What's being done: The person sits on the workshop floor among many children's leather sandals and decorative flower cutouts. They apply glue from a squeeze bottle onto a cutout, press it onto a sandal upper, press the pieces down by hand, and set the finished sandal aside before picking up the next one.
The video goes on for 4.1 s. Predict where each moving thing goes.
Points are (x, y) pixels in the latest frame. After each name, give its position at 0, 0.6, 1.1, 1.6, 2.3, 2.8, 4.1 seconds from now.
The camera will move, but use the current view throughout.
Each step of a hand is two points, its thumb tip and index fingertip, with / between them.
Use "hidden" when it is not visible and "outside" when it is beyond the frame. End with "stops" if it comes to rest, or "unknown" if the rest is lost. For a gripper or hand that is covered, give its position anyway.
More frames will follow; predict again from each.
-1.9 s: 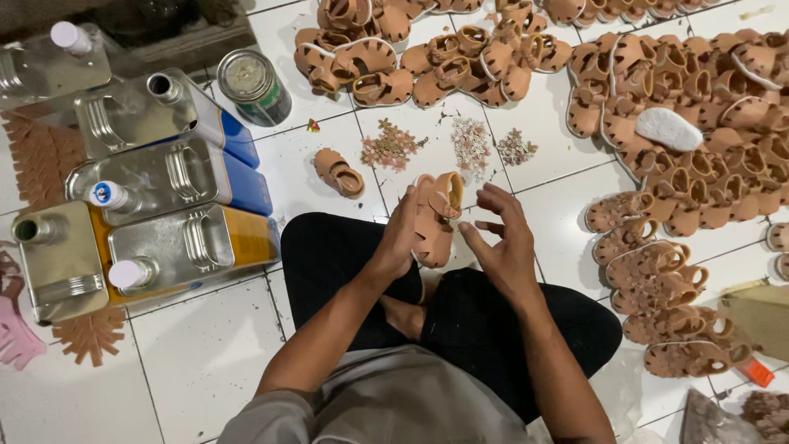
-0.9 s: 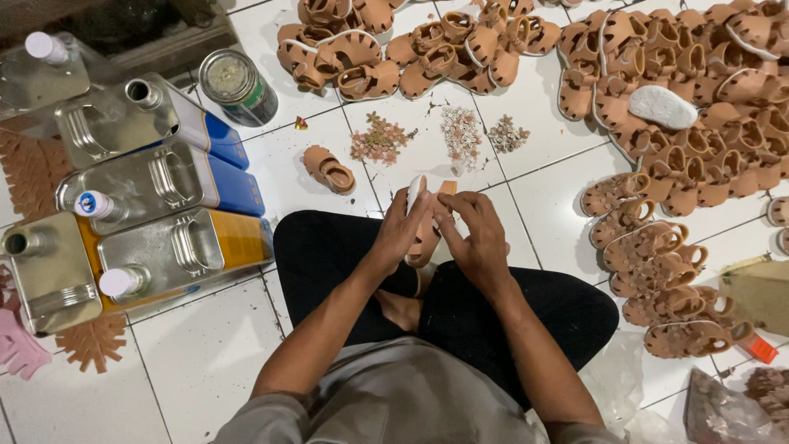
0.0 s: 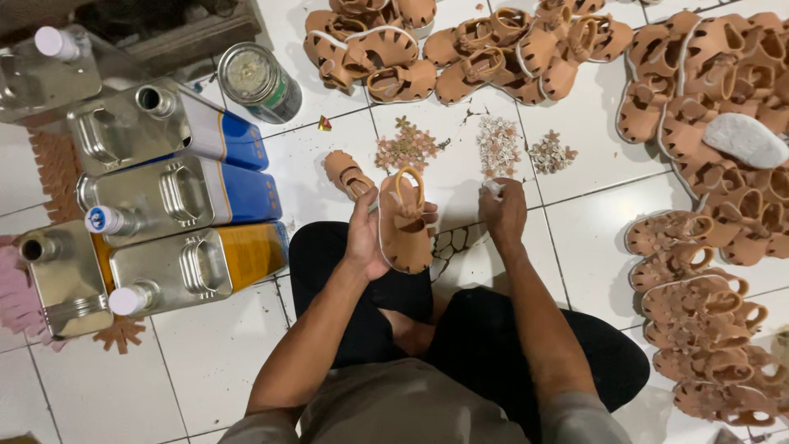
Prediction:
tan leather child's sandal: (404, 222) (444, 229) (442, 214) (448, 210) (448, 212) stops
small white glue squeeze bottle: (493, 189) (484, 266) (513, 305) (492, 311) (489, 304) (492, 305) (500, 304)
left hand: (369, 190)/(420, 193) (414, 193)/(470, 204) (414, 193)/(458, 203) (417, 192)/(456, 193) (417, 194)/(456, 193) stops
right hand: (481, 188)/(494, 181) (475, 270)/(476, 257) (515, 299)/(525, 283) (500, 302)/(513, 291) stops

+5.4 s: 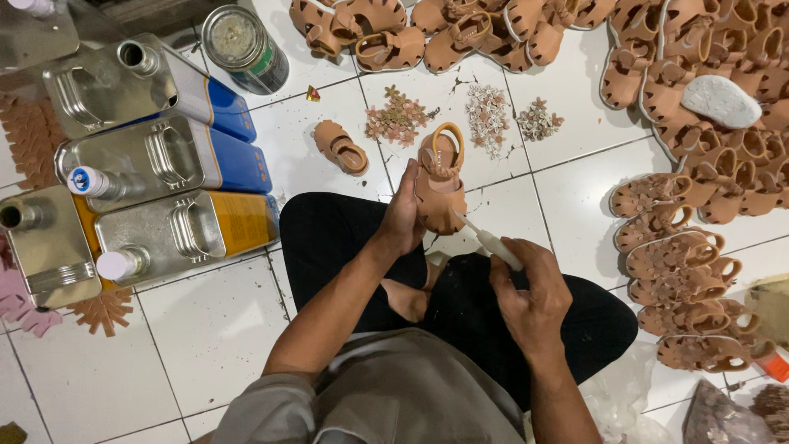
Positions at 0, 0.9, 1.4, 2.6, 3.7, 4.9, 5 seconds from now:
tan leather child's sandal: (440, 183) (395, 187) (383, 188) (372, 181) (365, 178) (427, 189) (427, 189)
small white glue squeeze bottle: (497, 247) (455, 147) (452, 134) stops
tan flower cutout: hidden hidden hidden (409, 141) hidden (440, 218) (439, 218)
left hand: (412, 163)/(447, 163) (366, 166)/(403, 167) (353, 172)/(385, 167) (340, 168)/(374, 161) (331, 169)/(364, 162) (394, 173)/(430, 167) (395, 172)/(430, 167)
right hand: (498, 253)/(510, 240) (449, 149)/(458, 146) (452, 159)/(461, 154) (404, 150)/(412, 145) (409, 169)/(411, 166) (443, 224)/(446, 226) (443, 222)/(446, 224)

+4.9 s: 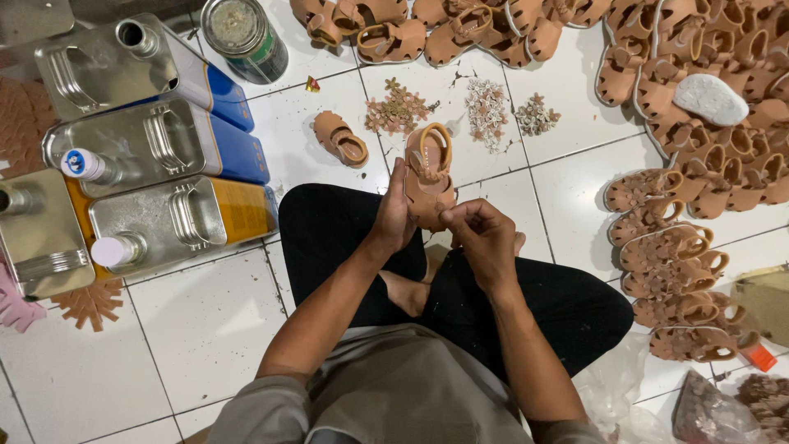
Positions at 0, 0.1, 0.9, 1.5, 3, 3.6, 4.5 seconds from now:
tan leather child's sandal: (429, 180) (429, 180) (427, 184) (433, 190) (459, 226) (457, 225) (444, 197)
tan flower cutout: (443, 208) (441, 208) (441, 206) (440, 212) (457, 247) (456, 243) (450, 213)
left hand: (397, 163)/(432, 159) (397, 163)/(432, 158) (396, 165)/(434, 167) (405, 167)/(449, 182) (452, 188)/(476, 209) (451, 191)/(472, 206) (418, 172)/(452, 186)
right hand: (445, 214)/(448, 216) (446, 212)/(448, 214) (449, 209)/(447, 215) (474, 211)/(472, 206) (462, 254)/(452, 254) (456, 254)/(448, 250) (467, 230)/(475, 215)

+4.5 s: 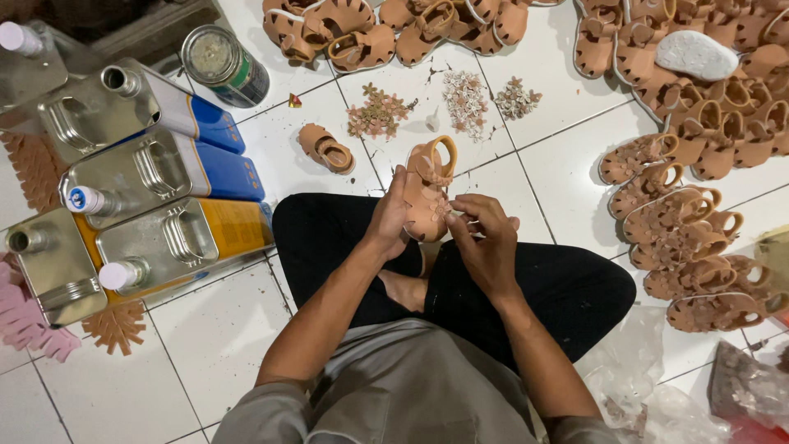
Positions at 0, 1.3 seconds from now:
tan leather child's sandal: (428, 191) (402, 186)
tan flower cutout: (436, 206) (407, 197)
left hand: (398, 170)/(435, 179) (374, 171)/(412, 174)
right hand: (449, 219)/(454, 204) (467, 173)/(485, 161)

